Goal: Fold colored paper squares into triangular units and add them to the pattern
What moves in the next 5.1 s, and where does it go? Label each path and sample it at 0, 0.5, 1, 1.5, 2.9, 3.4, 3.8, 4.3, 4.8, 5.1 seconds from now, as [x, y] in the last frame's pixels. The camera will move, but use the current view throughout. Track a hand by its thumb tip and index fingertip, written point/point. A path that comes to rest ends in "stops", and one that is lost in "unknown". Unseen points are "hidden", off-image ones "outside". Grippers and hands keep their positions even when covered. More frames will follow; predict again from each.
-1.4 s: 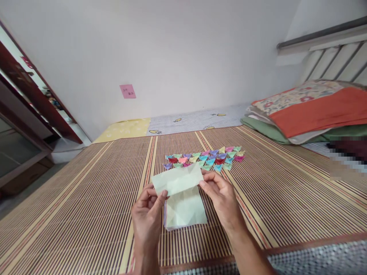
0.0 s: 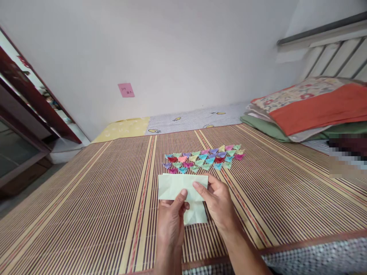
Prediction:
pale green paper sheet: [183, 187] [182, 189] [181, 187] [174, 187] [179, 181] [172, 186] [170, 186] [169, 186] [170, 184] [173, 183]
left hand: [189, 190]/[183, 184] [173, 185]/[173, 185] [184, 190]/[181, 196] [178, 187]/[174, 189] [187, 187]/[184, 190] [181, 186]/[176, 184] [178, 187]/[174, 185] [176, 188]/[173, 186] [177, 189]/[174, 193] [184, 188]/[177, 188]
right hand: [194, 182]/[193, 181] [199, 180]/[198, 180] [200, 178]/[199, 179] [206, 181]/[199, 171] [195, 182]/[198, 191] [189, 185]/[194, 186] [192, 183]/[192, 182] [193, 180]/[191, 184] [192, 179]/[191, 181] [194, 181]/[193, 180]

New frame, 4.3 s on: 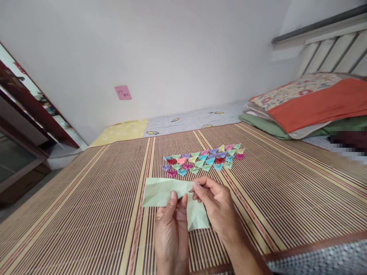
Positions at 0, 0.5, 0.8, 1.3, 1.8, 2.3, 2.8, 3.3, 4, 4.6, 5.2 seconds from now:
pale green paper sheet: [167, 191] [168, 188] [171, 187] [193, 178] [200, 217] [183, 196] [186, 202] [181, 193] [176, 193] stops
left hand: [176, 193]/[172, 190] [177, 193]/[173, 198] [183, 192]/[177, 192] [178, 192]/[180, 199] [191, 196]/[203, 212] [183, 193]/[184, 201] [177, 192]/[182, 193] [183, 194]/[185, 199] [181, 195]/[179, 196] [181, 191]/[180, 193] [180, 191]/[179, 191]
right hand: [193, 183]/[191, 188] [192, 183]/[191, 185] [194, 185]/[193, 183] [201, 181]/[201, 187] [210, 202]/[204, 208] [206, 181]/[201, 183] [196, 191]/[199, 198] [206, 182]/[199, 172] [202, 187]/[204, 195] [191, 195]/[199, 202] [190, 192]/[199, 196]

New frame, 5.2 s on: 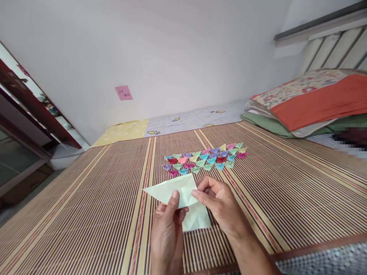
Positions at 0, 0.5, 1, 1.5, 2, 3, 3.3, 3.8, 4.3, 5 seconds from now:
pale green paper sheet: [175, 191] [172, 198] [181, 197] [185, 195] [186, 195] [178, 193] [173, 192] [169, 193] [181, 208] [182, 202]
left hand: [180, 191]/[180, 191] [184, 193]/[178, 189] [184, 192]/[186, 194] [181, 195]/[184, 210] [169, 193]/[175, 204] [181, 193]/[178, 204] [170, 193]/[171, 201] [165, 193]/[167, 197] [178, 198]/[176, 193] [187, 200]/[183, 216]
right hand: [191, 192]/[200, 196] [190, 193]/[191, 182] [194, 185]/[196, 197] [200, 179]/[202, 195] [202, 178]/[204, 194] [192, 186]/[191, 186] [172, 199]/[174, 197] [198, 178]/[197, 186] [198, 203]/[189, 193] [189, 200]/[195, 208]

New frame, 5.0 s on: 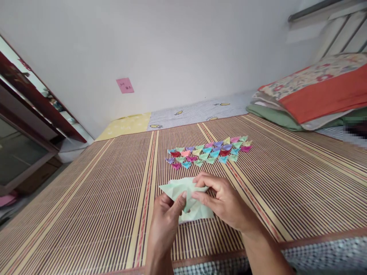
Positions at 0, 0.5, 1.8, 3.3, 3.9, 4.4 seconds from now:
pale green paper sheet: [185, 193] [187, 194] [181, 188] [170, 187] [184, 189] [186, 189]
left hand: [190, 192]/[186, 206] [188, 189]/[185, 208] [187, 188]/[185, 205] [174, 183]/[172, 184] [191, 186]/[191, 184] [194, 188]/[194, 192]
right hand: [192, 191]/[198, 199] [193, 190]/[202, 194] [193, 177]/[198, 186] [179, 199]/[185, 207] [194, 173]/[193, 185] [188, 184]/[187, 184]

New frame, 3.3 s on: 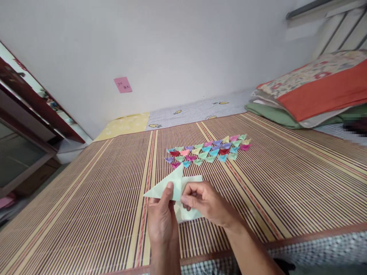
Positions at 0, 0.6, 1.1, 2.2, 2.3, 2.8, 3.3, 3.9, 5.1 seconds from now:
pale green paper sheet: [169, 186] [184, 188] [185, 188] [201, 212] [208, 246] hidden hidden hidden hidden
left hand: [174, 182]/[171, 184] [191, 186]/[191, 183] [194, 188]/[193, 192] [218, 220]/[215, 216] [232, 260]/[227, 254] unknown
right hand: [179, 199]/[185, 207] [194, 172]/[193, 184] [188, 183]/[187, 183] [199, 201]/[198, 201] [213, 245]/[206, 233] unknown

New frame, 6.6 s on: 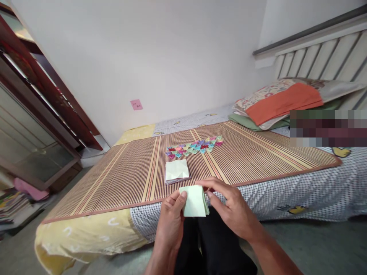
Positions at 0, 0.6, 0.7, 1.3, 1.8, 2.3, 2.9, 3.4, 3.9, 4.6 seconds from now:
pale green paper sheet: [194, 201] [195, 199] [195, 198] [199, 205] [191, 206] [197, 211] [198, 204] [194, 204] [196, 198] [195, 200]
left hand: [191, 190]/[195, 192] [196, 193]/[199, 192] [193, 191]/[199, 193] [197, 196]/[195, 206] [191, 195]/[192, 200] [206, 206]/[199, 213] [202, 200]/[202, 200] [189, 195]/[188, 208] [186, 196]/[182, 193] [183, 194]/[180, 200]
right hand: [207, 191]/[195, 186] [197, 192]/[201, 199] [197, 193]/[200, 199] [200, 192]/[207, 204] [202, 191]/[212, 209] [197, 190]/[199, 200] [198, 184]/[204, 199] [196, 192]/[205, 203] [199, 189]/[210, 201] [199, 191]/[208, 203]

